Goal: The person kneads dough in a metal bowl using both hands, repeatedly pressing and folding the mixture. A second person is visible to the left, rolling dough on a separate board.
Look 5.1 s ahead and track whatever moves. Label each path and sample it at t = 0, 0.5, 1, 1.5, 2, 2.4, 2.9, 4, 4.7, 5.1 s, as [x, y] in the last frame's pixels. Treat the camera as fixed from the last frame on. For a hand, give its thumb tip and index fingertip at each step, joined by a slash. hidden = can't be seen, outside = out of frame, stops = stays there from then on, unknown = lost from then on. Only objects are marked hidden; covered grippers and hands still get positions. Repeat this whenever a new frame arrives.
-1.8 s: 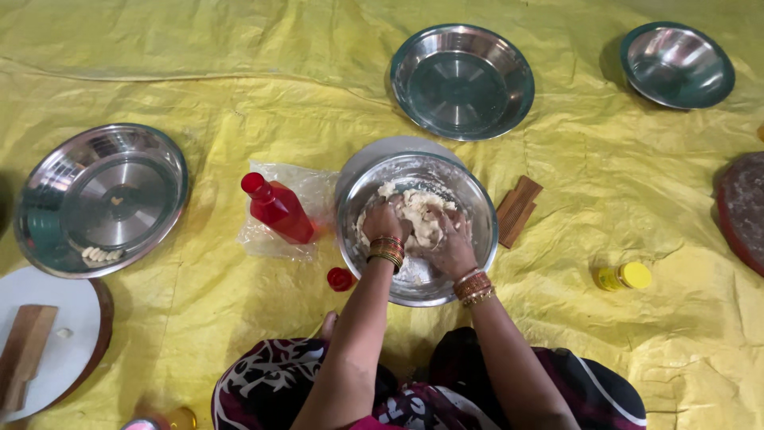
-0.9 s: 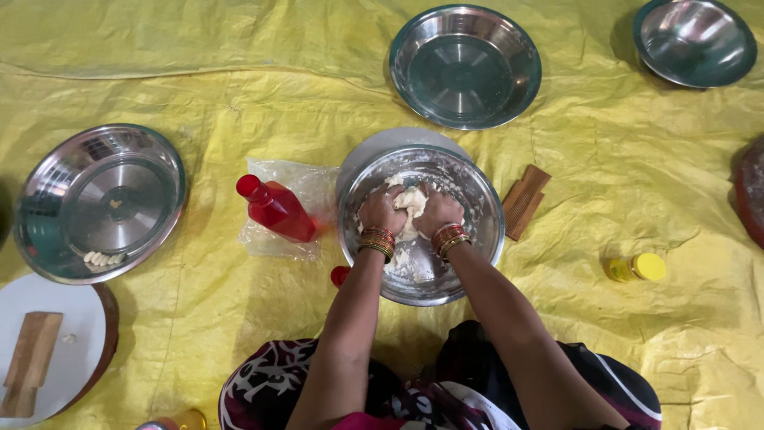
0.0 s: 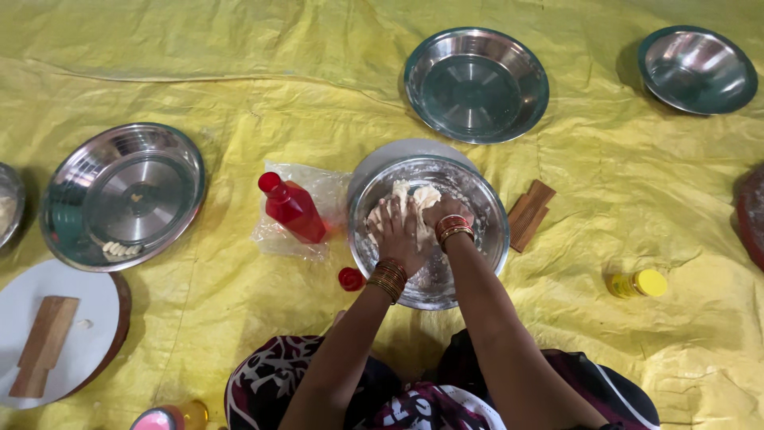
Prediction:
lump of white dough: [412, 209] [419, 218] [426, 218] [422, 211] [412, 190] [394, 201] [405, 212] [414, 204] stops
floury steel mixing bowl: [427, 232] [427, 232] [427, 233] [411, 230] stops
left hand: [427, 241]/[410, 201] [415, 238]/[412, 199] [413, 222]/[407, 198] [412, 215]/[415, 191] [426, 222]/[435, 201] [400, 229]/[417, 212] [420, 253]/[430, 226] [454, 225]/[433, 187] [441, 210]/[436, 186] [438, 215]/[434, 187]
right hand: [430, 211]/[442, 203] [432, 222]/[440, 203] [437, 254]/[441, 210] [431, 245]/[441, 204] [411, 240]/[413, 220] [445, 230]/[443, 213] [446, 235]/[448, 218] [346, 254]/[341, 244] [439, 279]/[431, 274] [447, 245]/[440, 229]

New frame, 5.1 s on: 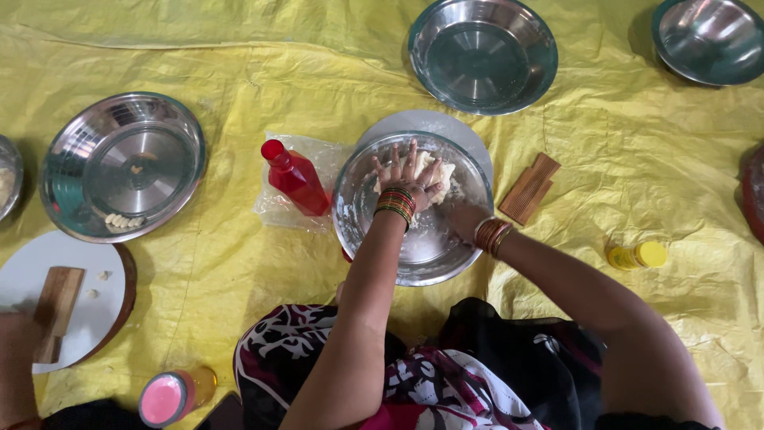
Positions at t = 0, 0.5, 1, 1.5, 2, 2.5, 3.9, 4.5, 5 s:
lump of white dough: [418, 178] [416, 181] [413, 182] [415, 177] [412, 181] [419, 185] [413, 188] [414, 187] [411, 193]
left hand: [442, 188]/[438, 160] [440, 209]/[437, 167] [445, 219]/[411, 154] [432, 191]/[416, 152] [419, 208]/[419, 167] [416, 196]/[418, 174] [413, 187]/[409, 164] [412, 178]/[400, 152] [415, 190]/[394, 143]
right hand: [450, 219]/[444, 204] [455, 219]/[455, 220] [439, 180]/[438, 171] [429, 192]/[430, 143] [418, 198]/[426, 157] [422, 194]/[436, 190] [424, 192]/[433, 176] [420, 180]/[444, 180] [415, 182]/[440, 148]

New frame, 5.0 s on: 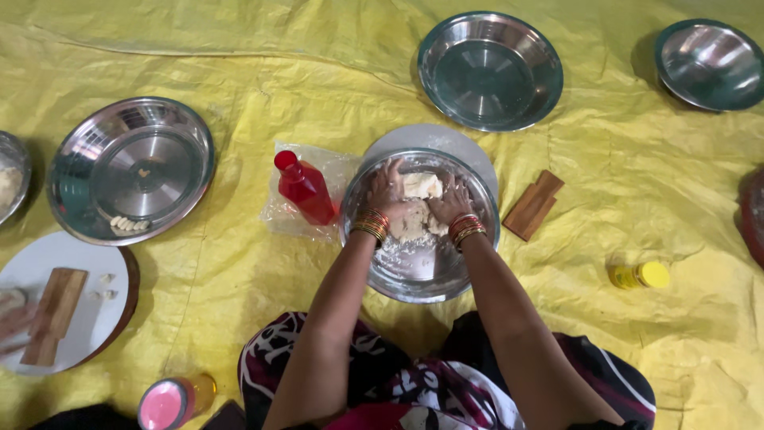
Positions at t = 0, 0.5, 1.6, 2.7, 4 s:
lump of white dough: [415, 205] [415, 199] [420, 195] [441, 168] [458, 223]
left hand: [419, 203]/[400, 156] [386, 222]/[359, 181] [388, 226]/[387, 219] [388, 220]/[388, 192] [393, 219]/[392, 187]
right hand: [419, 194]/[445, 162] [396, 234]/[412, 170] [413, 215]/[413, 169] [441, 185]/[453, 137] [480, 247]/[461, 203]

